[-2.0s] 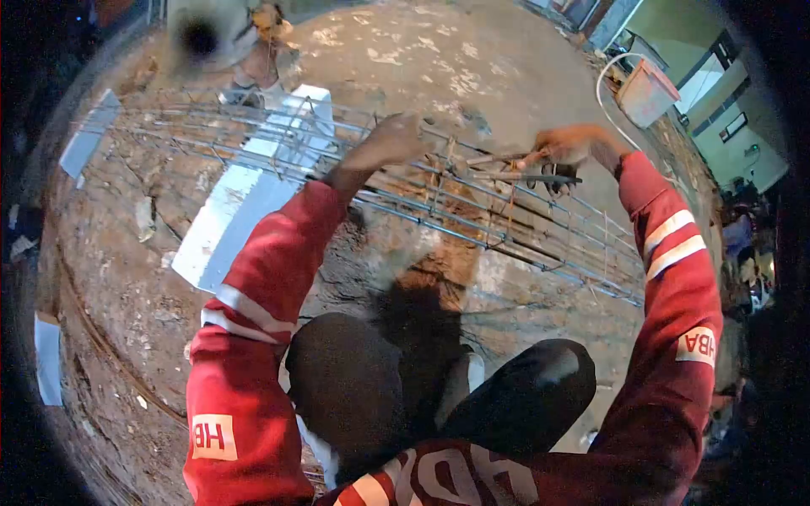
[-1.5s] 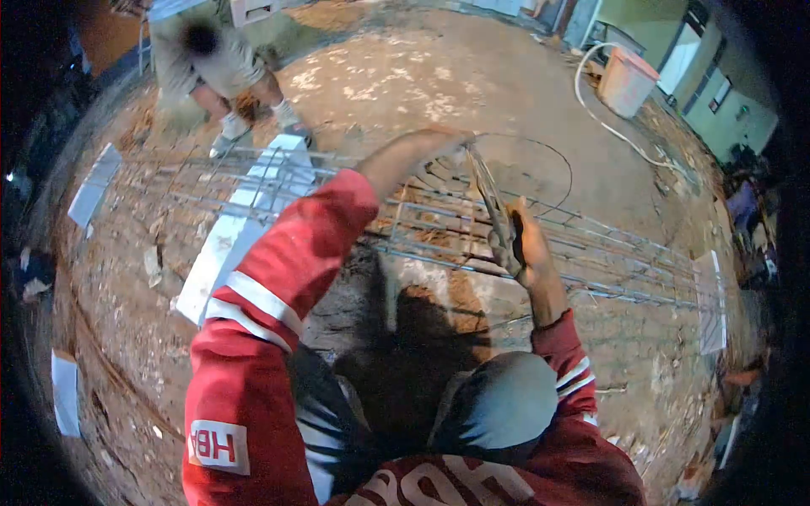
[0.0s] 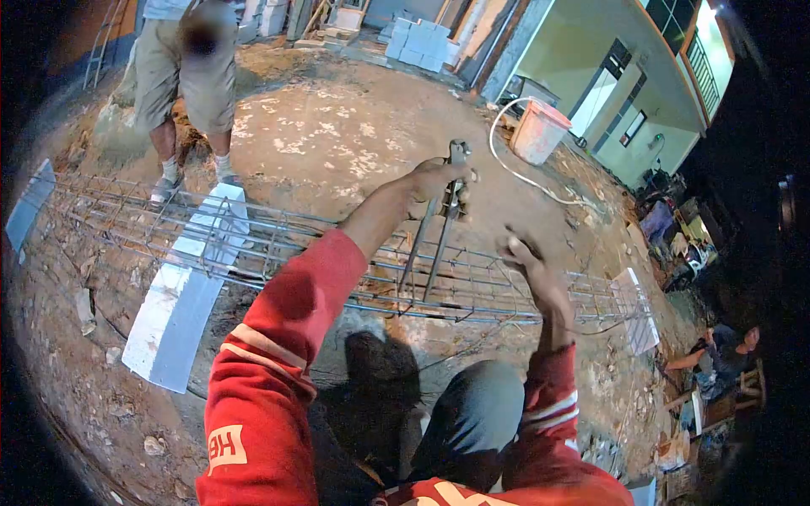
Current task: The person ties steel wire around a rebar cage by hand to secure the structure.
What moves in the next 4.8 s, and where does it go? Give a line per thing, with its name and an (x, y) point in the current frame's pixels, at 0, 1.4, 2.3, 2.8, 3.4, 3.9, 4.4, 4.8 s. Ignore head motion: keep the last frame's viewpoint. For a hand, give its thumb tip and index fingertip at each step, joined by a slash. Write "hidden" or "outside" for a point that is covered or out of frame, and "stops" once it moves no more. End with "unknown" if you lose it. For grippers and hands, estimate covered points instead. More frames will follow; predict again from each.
long-handled steel pincers: (438, 215) (386, 192) (303, 286) hidden hidden (288, 278) stops
thin steel tie wire: (506, 257) (504, 241) (591, 308) (514, 269) (541, 249) (502, 227) (484, 239) (408, 272)
left hand: (474, 171)/(475, 181) (409, 137)/(422, 151) (319, 239)/(294, 221) (464, 255)/(452, 245) (454, 85)/(468, 92) (501, 194)/(505, 205) (475, 218)/(479, 229) (387, 248)/(380, 244)
right hand: (514, 242)/(508, 230) (510, 228)/(503, 230) (592, 304)/(587, 291) (520, 273)/(515, 279) (555, 257)/(543, 241) (551, 372)/(544, 345) (491, 256)/(491, 249) (419, 289)/(421, 287)

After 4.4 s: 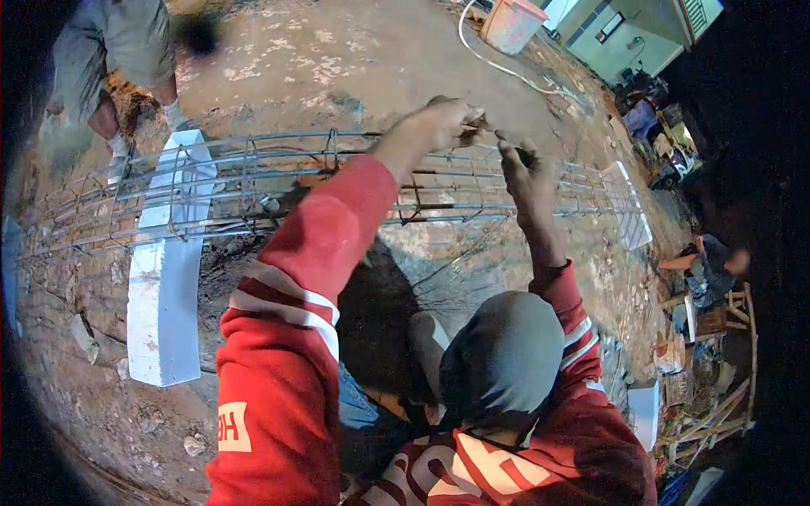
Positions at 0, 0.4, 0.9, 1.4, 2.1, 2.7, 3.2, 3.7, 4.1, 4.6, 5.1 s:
thin steel tie wire: (492, 130) (406, 175) (405, 171) (403, 174) (401, 178) (402, 172) (400, 175) (409, 162) (410, 163) (424, 174) (421, 178)
left hand: (479, 107)/(484, 120) (376, 152)/(367, 149) (395, 149)/(393, 157) (390, 156)/(361, 150) (386, 162)/(367, 164) (390, 151)/(373, 152) (377, 177)/(374, 170) (407, 173)/(396, 167) (412, 165)/(398, 161) (416, 164)/(387, 152) (410, 161)/(393, 153)
right hand: (505, 149)/(502, 141) (423, 193)/(424, 191) (416, 194)/(418, 178) (424, 193)/(423, 184) (421, 200)/(417, 186) (425, 191)/(423, 185) (419, 193)/(414, 189) (421, 154)/(421, 152) (425, 171)/(418, 163) (440, 192)/(432, 170) (428, 197)/(434, 192)

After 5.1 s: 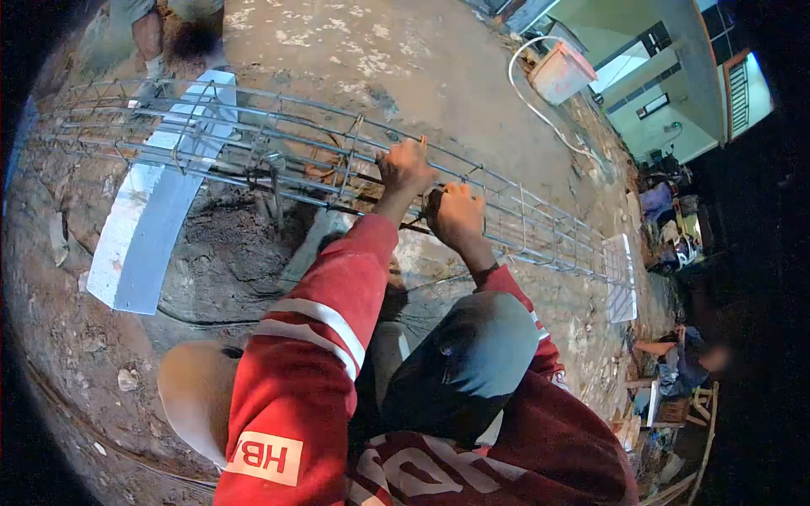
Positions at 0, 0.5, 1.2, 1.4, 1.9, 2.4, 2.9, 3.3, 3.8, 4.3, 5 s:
thin steel tie wire: (433, 187) (443, 189) (445, 242) (443, 247) (448, 252) (451, 221) (424, 183) (428, 183) (433, 171) (443, 188) (449, 150)
left hand: (427, 168)/(413, 156) (433, 169)/(417, 152) (433, 174)/(422, 162) (426, 171)/(419, 161) (428, 175)/(418, 164) (430, 177)/(417, 165) (429, 171)/(423, 168) (423, 175)/(422, 168) (427, 194)/(408, 138) (421, 162)/(411, 152) (426, 173)/(425, 157)
right hand: (434, 208)/(441, 206) (444, 194)/(449, 196) (451, 261)/(456, 272) (453, 276)/(463, 271) (470, 328)/(470, 309) (466, 225)/(465, 217) (424, 193)/(419, 186) (427, 192)/(428, 199) (445, 170)/(445, 164) (454, 201)/(455, 199) (471, 148)/(465, 139)

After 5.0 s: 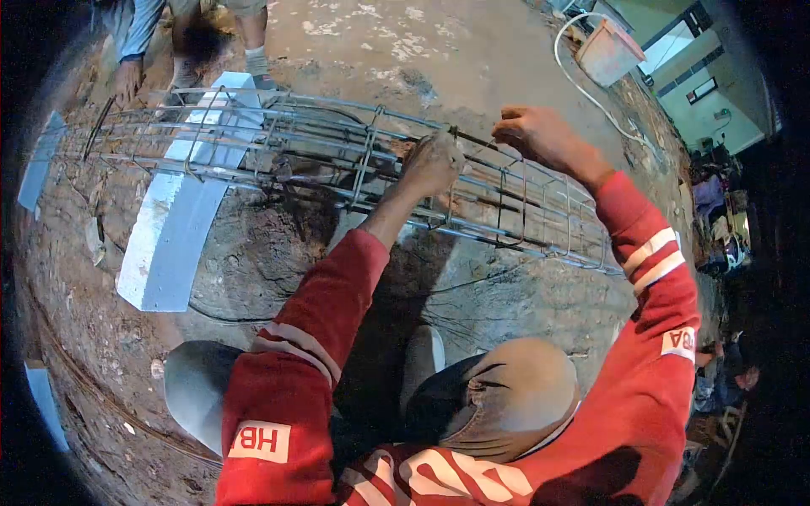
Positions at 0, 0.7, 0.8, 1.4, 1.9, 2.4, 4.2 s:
long-handled steel pincers: (287, 192) (288, 192) (288, 192) (385, 70) (571, 115) (495, 123) (499, 169)
thin steel tie wire: (481, 143) (467, 187) (456, 187) (488, 168) (509, 156) (515, 159) (491, 221)
left hand: (457, 168)/(455, 151) (282, 135)/(280, 147) (289, 135)/(276, 138) outside (450, 223)/(440, 215) (455, 191)/(437, 185) (456, 188)/(452, 185)
right hand: (504, 142)/(497, 131) (492, 214)/(474, 188) (474, 217)/(459, 184) (335, 118)/(358, 60) (605, 117)/(582, 95) (511, 116)/(508, 110) (519, 192)/(515, 174)

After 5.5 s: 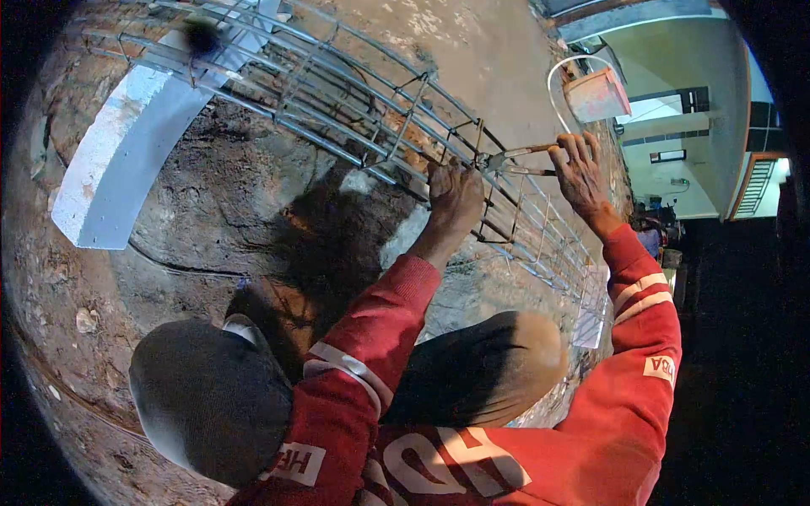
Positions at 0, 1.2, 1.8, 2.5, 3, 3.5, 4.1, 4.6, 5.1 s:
long-handled steel pincers: (521, 161) (527, 169) (525, 158) (522, 165) (528, 165) (528, 180) (527, 184) (557, 252) (551, 295)
thin steel tie wire: (486, 177) (489, 174) (487, 172) (481, 170) (519, 148) (482, 172) (479, 170) (556, 208) (560, 259)
left hand: (474, 183)/(469, 185) (474, 183)/(471, 184) (474, 178)/(470, 178) (477, 181)/(475, 175) (477, 180)/(473, 178) (472, 178)/(468, 178) (475, 173)/(466, 170) (552, 211)/(567, 203) (559, 251)/(559, 249)
right hand: (563, 162)/(556, 149) (572, 177)/(558, 153) (571, 158)/(547, 131) (555, 176)/(564, 160) (564, 184)/(572, 155) (564, 209)/(573, 207) (563, 206)/(558, 195) (557, 291)/(522, 293) (550, 332)/(544, 304)

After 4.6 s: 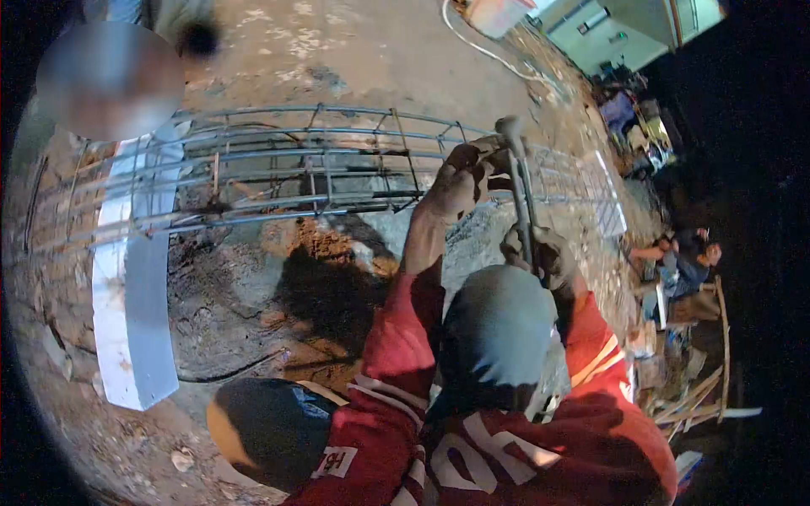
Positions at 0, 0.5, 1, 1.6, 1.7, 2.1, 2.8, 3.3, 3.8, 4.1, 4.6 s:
long-handled steel pincers: (521, 187) (548, 218) (501, 231) (574, 199) (577, 194) (533, 205) (545, 200) stops
thin steel tie wire: (494, 154) (532, 188) (508, 192) (511, 139) (516, 157) (500, 163) (472, 224) (459, 204) (474, 209) (481, 196) (472, 192)
left hand: (491, 160)/(501, 143) (525, 182)/(526, 179) (499, 177)/(500, 172) (511, 136)/(514, 128) (543, 139)/(529, 131) (516, 129)/(505, 143) (467, 213)/(461, 204) (459, 198)/(448, 187) (479, 196)/(472, 186) (472, 204)/(466, 190) (475, 204)/(470, 192)
right hand: (537, 225)/(507, 242) (558, 256)/(541, 234) (513, 251)/(503, 236) (576, 189)/(575, 184) (584, 187)/(585, 182) (532, 207)/(538, 196) (478, 232)/(470, 234) (470, 210)/(461, 214) (473, 217)/(470, 218) (501, 198)/(499, 195) (483, 189)/(477, 182)

